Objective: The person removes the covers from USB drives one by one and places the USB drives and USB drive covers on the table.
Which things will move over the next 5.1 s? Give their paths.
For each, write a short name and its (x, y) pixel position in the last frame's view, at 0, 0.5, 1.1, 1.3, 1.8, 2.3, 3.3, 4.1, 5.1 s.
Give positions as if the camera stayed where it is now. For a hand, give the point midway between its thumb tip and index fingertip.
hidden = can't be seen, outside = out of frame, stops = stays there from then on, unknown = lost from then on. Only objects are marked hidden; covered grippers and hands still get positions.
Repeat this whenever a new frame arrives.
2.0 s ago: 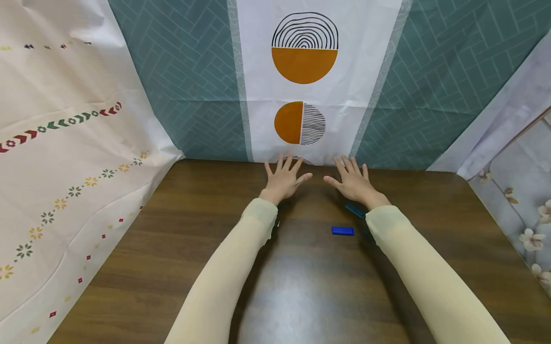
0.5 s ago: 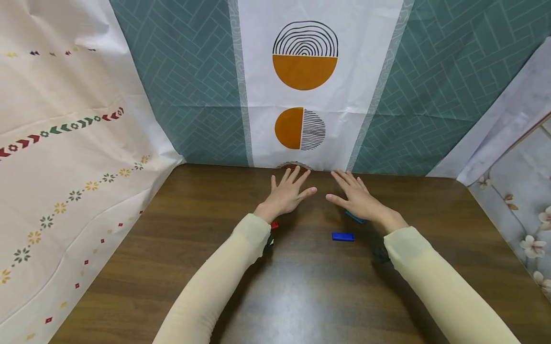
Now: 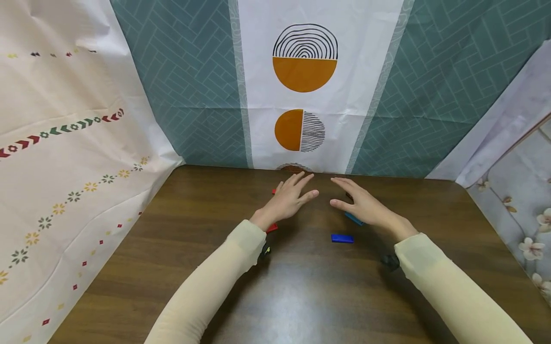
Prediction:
blue USB drive: (344, 239) (344, 239) (344, 239) (344, 239) (344, 239) (344, 239) (344, 239) (343, 239) (327, 224)
blue USB cap: (334, 238) (334, 238) (334, 238) (334, 238) (334, 238) (334, 238) (334, 238) (334, 238) (318, 222)
left hand: (313, 183) (314, 189) (317, 198) (319, 201) (325, 210) (328, 218) (331, 227) (331, 228) (321, 219)
right hand: (329, 190) (334, 199) (338, 211) (340, 216) (342, 227) (343, 234) (342, 239) (341, 240) (326, 227)

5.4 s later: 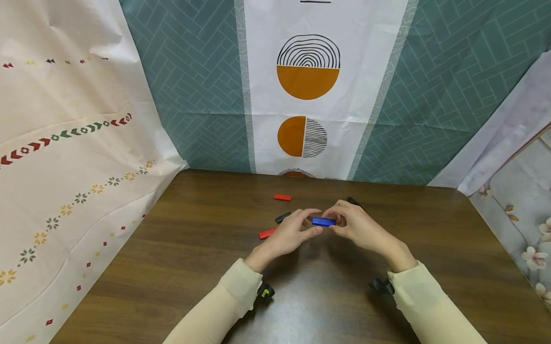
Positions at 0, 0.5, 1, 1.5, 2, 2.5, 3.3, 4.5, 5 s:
blue USB drive: (325, 222) (318, 214) (314, 211) (312, 208) (311, 208) (314, 208) (316, 211) stops
blue USB cap: (315, 221) (309, 213) (304, 209) (302, 207) (301, 206) (304, 207) (306, 210) stops
left hand: (320, 220) (309, 212) (305, 209) (303, 209) (302, 207) (305, 208) (307, 210) stops
right hand: (325, 226) (317, 218) (312, 214) (310, 212) (313, 211) (317, 211) stops

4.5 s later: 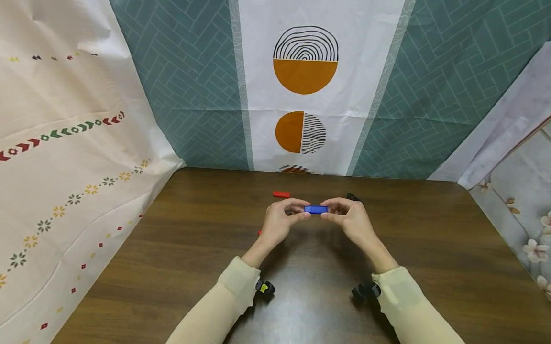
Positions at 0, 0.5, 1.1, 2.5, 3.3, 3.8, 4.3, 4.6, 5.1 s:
blue USB drive: (319, 209) (318, 209) (320, 208) (326, 204) (329, 191) (329, 182) (328, 179) (326, 180) (324, 184)
blue USB cap: (307, 209) (308, 209) (305, 207) (301, 204) (308, 190) (309, 182) (309, 179) (310, 179) (310, 183)
left hand: (308, 210) (308, 209) (304, 206) (301, 204) (308, 190) (309, 181) stops
right hand: (319, 211) (319, 211) (324, 208) (329, 205) (331, 191) (331, 182) (329, 180) (328, 180) (326, 183)

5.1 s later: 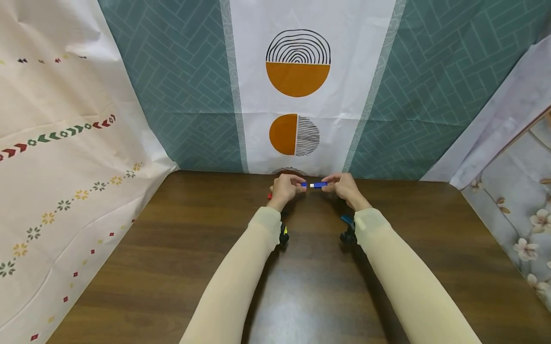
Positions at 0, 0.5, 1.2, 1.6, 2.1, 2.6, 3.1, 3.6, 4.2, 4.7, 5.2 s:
left hand: (303, 185) (304, 188) (303, 192) (303, 193) (303, 193) (302, 190) (303, 187) (306, 189) (299, 195) (288, 202) (277, 212)
right hand: (320, 185) (320, 188) (319, 194) (319, 194) (318, 195) (321, 190) (323, 186) (328, 190) (325, 195) (323, 198) (319, 202)

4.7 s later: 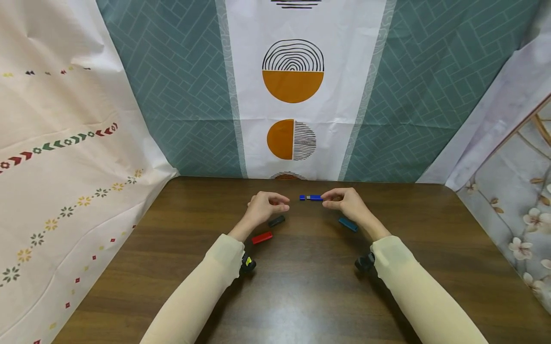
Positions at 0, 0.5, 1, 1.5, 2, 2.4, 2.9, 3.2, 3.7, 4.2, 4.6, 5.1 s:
red USB drive: (264, 237) (264, 237) (264, 237) (264, 237) (264, 237) (264, 237) (264, 237) (265, 236) (277, 226) (292, 221) (305, 216) (313, 212)
red USB cap: (255, 241) (255, 241) (255, 241) (255, 241) (255, 241) (255, 241) (255, 240) (256, 238) (268, 228) (283, 223) (296, 218) (303, 213)
left hand: (286, 205) (275, 215) (266, 227) (258, 236) (257, 239) (257, 239) (257, 242) (258, 239) (270, 231) (286, 224) (299, 218) (307, 213)
right hand: (320, 201) (316, 205) (310, 208) (307, 212) (300, 219) (299, 220) (300, 219) (301, 218) (308, 216) (314, 215) stops

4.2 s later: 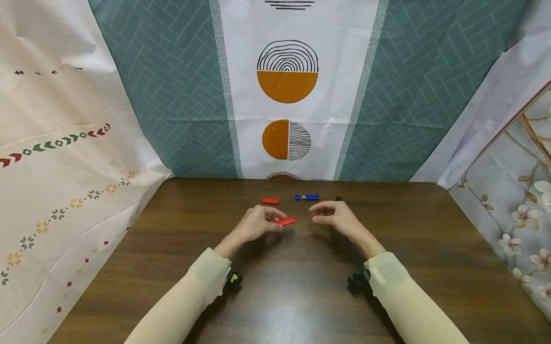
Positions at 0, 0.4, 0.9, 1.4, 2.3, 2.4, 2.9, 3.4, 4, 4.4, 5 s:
red USB drive: (288, 221) (301, 215) (308, 212) (313, 208) (313, 202) stops
red USB cap: (279, 223) (291, 217) (299, 212) (303, 208) (305, 202) stops
left hand: (282, 224) (295, 217) (303, 212) (307, 207) (306, 202) (305, 201) (304, 201) (302, 201) stops
right hand: (310, 214) (312, 213) (312, 211) (313, 209) (315, 204) (315, 203) (314, 203) (313, 204) (315, 203) stops

